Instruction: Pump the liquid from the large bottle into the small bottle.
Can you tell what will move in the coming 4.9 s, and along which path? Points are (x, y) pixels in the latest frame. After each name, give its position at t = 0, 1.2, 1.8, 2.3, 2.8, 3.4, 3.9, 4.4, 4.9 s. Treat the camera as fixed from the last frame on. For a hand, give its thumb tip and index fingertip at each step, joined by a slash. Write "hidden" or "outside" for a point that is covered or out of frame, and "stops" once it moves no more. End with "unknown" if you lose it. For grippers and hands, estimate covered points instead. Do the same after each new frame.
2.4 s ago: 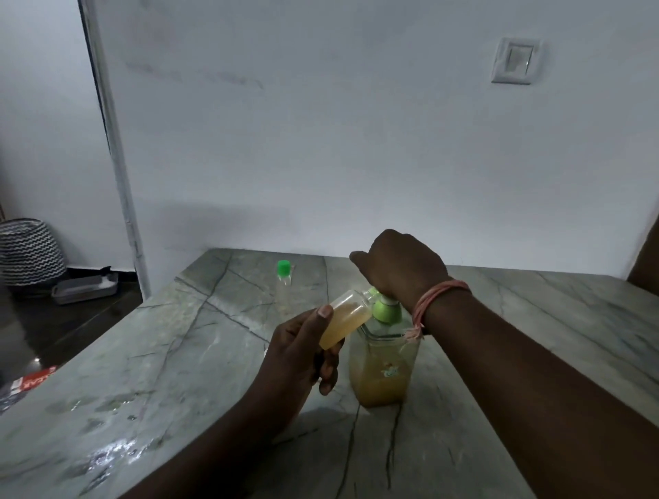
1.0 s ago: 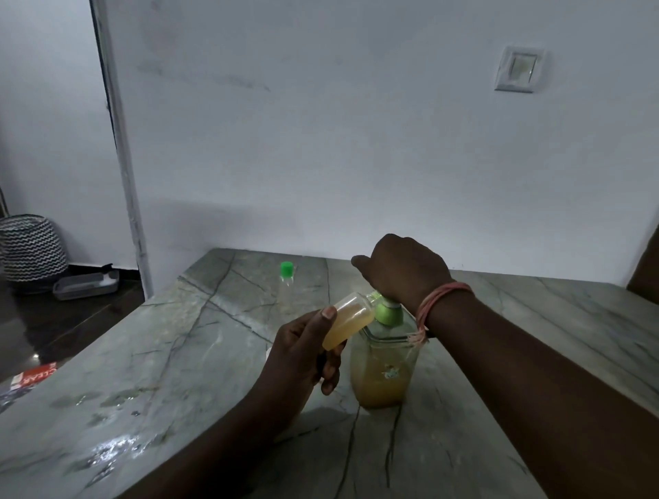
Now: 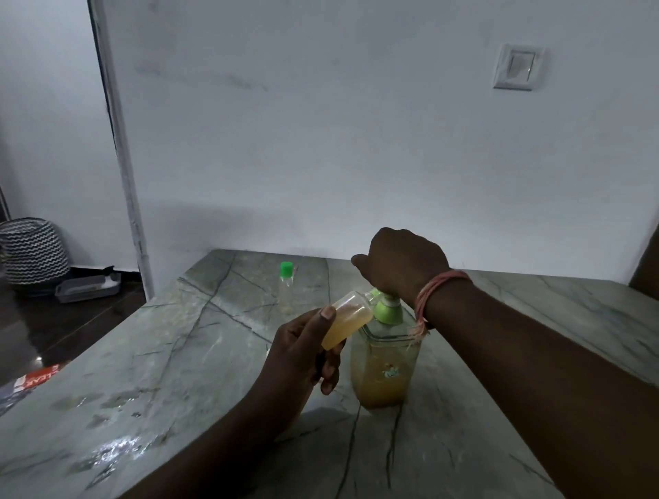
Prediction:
right hand: (357, 251)/(380, 261) (351, 256)/(379, 265) (354, 253)/(377, 259) (354, 248)/(380, 260) (353, 251)/(378, 262) (351, 256)/(377, 268) (351, 254)/(378, 262) (353, 250)/(378, 259) (344, 247)/(372, 254)

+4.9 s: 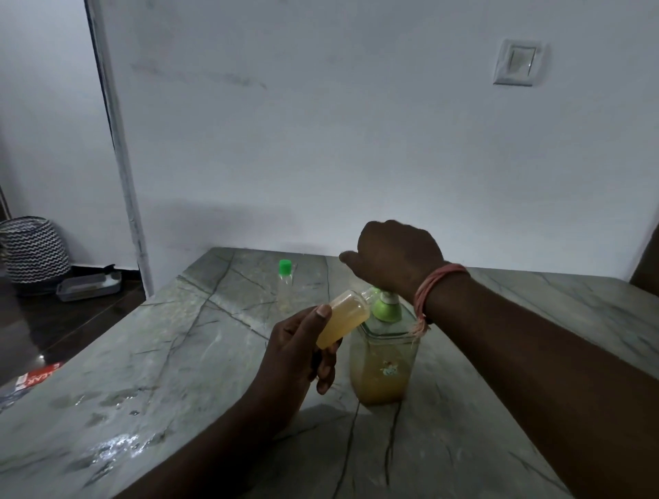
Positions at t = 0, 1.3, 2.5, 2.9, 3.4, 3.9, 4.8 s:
right hand: (342, 244)/(371, 251) (350, 249)/(376, 260) (348, 251)/(375, 264) stops

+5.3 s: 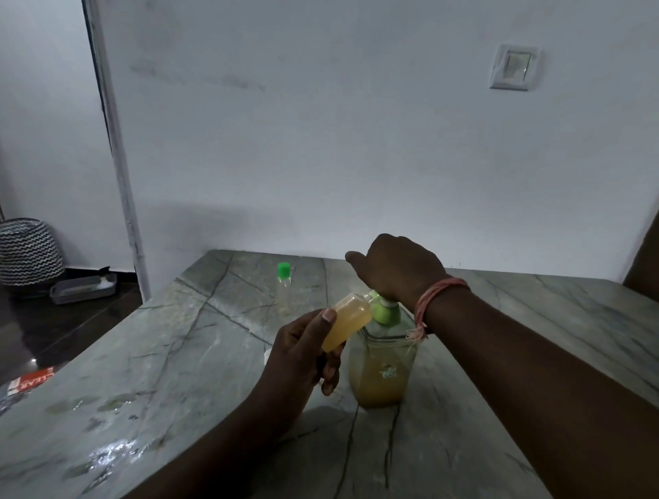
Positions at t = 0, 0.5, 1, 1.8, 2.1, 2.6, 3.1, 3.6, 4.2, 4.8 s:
left hand: (333, 317)/(349, 328) (333, 312)/(352, 329) (333, 317)/(353, 326) (332, 315)/(350, 328) (331, 316)/(349, 332) (336, 321)/(352, 309) stops

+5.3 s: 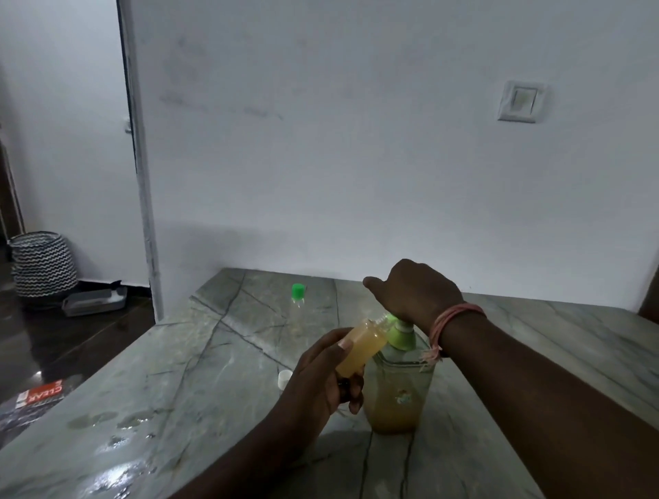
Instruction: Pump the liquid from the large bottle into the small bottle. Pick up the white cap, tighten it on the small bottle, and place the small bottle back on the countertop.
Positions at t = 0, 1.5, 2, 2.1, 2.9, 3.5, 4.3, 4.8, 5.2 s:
small bottle of amber liquid: (361, 348) (276, 316) (300, 335) (305, 339) (311, 345) (315, 331) (312, 331) (313, 343) (317, 342)
white cap: (284, 380) hidden (322, 318) (323, 316) (328, 319) (320, 306) (318, 305) (330, 312) (329, 313)
left hand: (355, 348)/(368, 335) (269, 320)/(282, 312) (293, 338)/(308, 325) (296, 340)/(314, 327) (304, 348)/(323, 328) (300, 338)/(322, 333) (300, 336)/(318, 328) (305, 338)/(330, 342) (306, 341)/(330, 350)
right hand: (368, 274)/(393, 292) (297, 358)/(299, 342) (325, 316)/(327, 298) (328, 317)/(326, 297) (313, 316)/(333, 313) (302, 328)/(332, 308) (312, 323)/(336, 306) (327, 307)/(330, 301) (341, 306)/(325, 303)

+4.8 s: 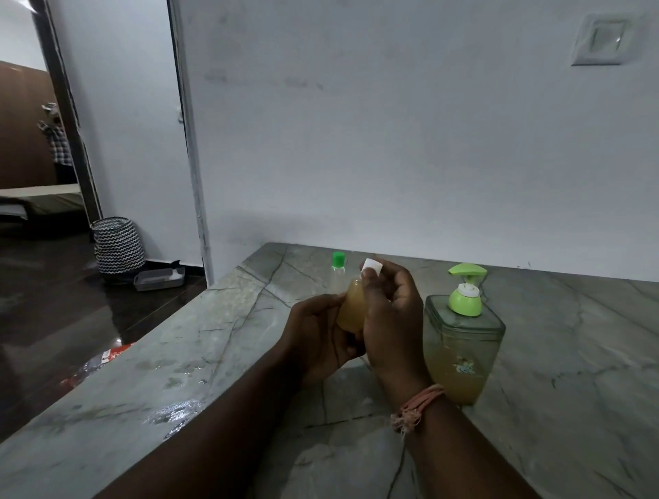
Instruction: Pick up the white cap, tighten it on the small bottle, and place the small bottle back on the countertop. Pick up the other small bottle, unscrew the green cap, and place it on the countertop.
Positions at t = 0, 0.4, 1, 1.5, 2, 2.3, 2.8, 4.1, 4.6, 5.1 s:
small bottle of amber liquid: (354, 303) (358, 303) (364, 305) (352, 281) (373, 281) hidden hidden hidden (366, 277) (366, 277)
white cap: (372, 268) (371, 269) (390, 272) (361, 256) (379, 264) hidden hidden hidden (369, 262) (369, 262)
small empty clear bottle: (337, 281) (337, 281) (337, 281) (337, 281) (337, 281) (336, 285) (333, 294) (342, 296) (312, 282) (325, 282)
green cap: (338, 259) (338, 259) (338, 259) (338, 259) (338, 259) (338, 259) (339, 261) (349, 270) (359, 304) (355, 316)
left hand: (346, 298)/(371, 305) (347, 302)/(372, 314) (358, 299)/(376, 301) (339, 294)/(350, 281) (320, 299)/(323, 275) (303, 297)/(309, 272) (351, 294)/(344, 272) (362, 303)/(358, 295) (334, 287)/(323, 279) (348, 289)/(335, 278)
right hand: (369, 267)/(372, 261) (384, 266)/(367, 263) (379, 265)/(362, 272) (350, 267)/(357, 265) (365, 286)/(385, 275) (325, 260)/(351, 239) (318, 256)/(341, 268) (325, 270)/(345, 282) (353, 310)/(345, 295) (355, 314)/(360, 292)

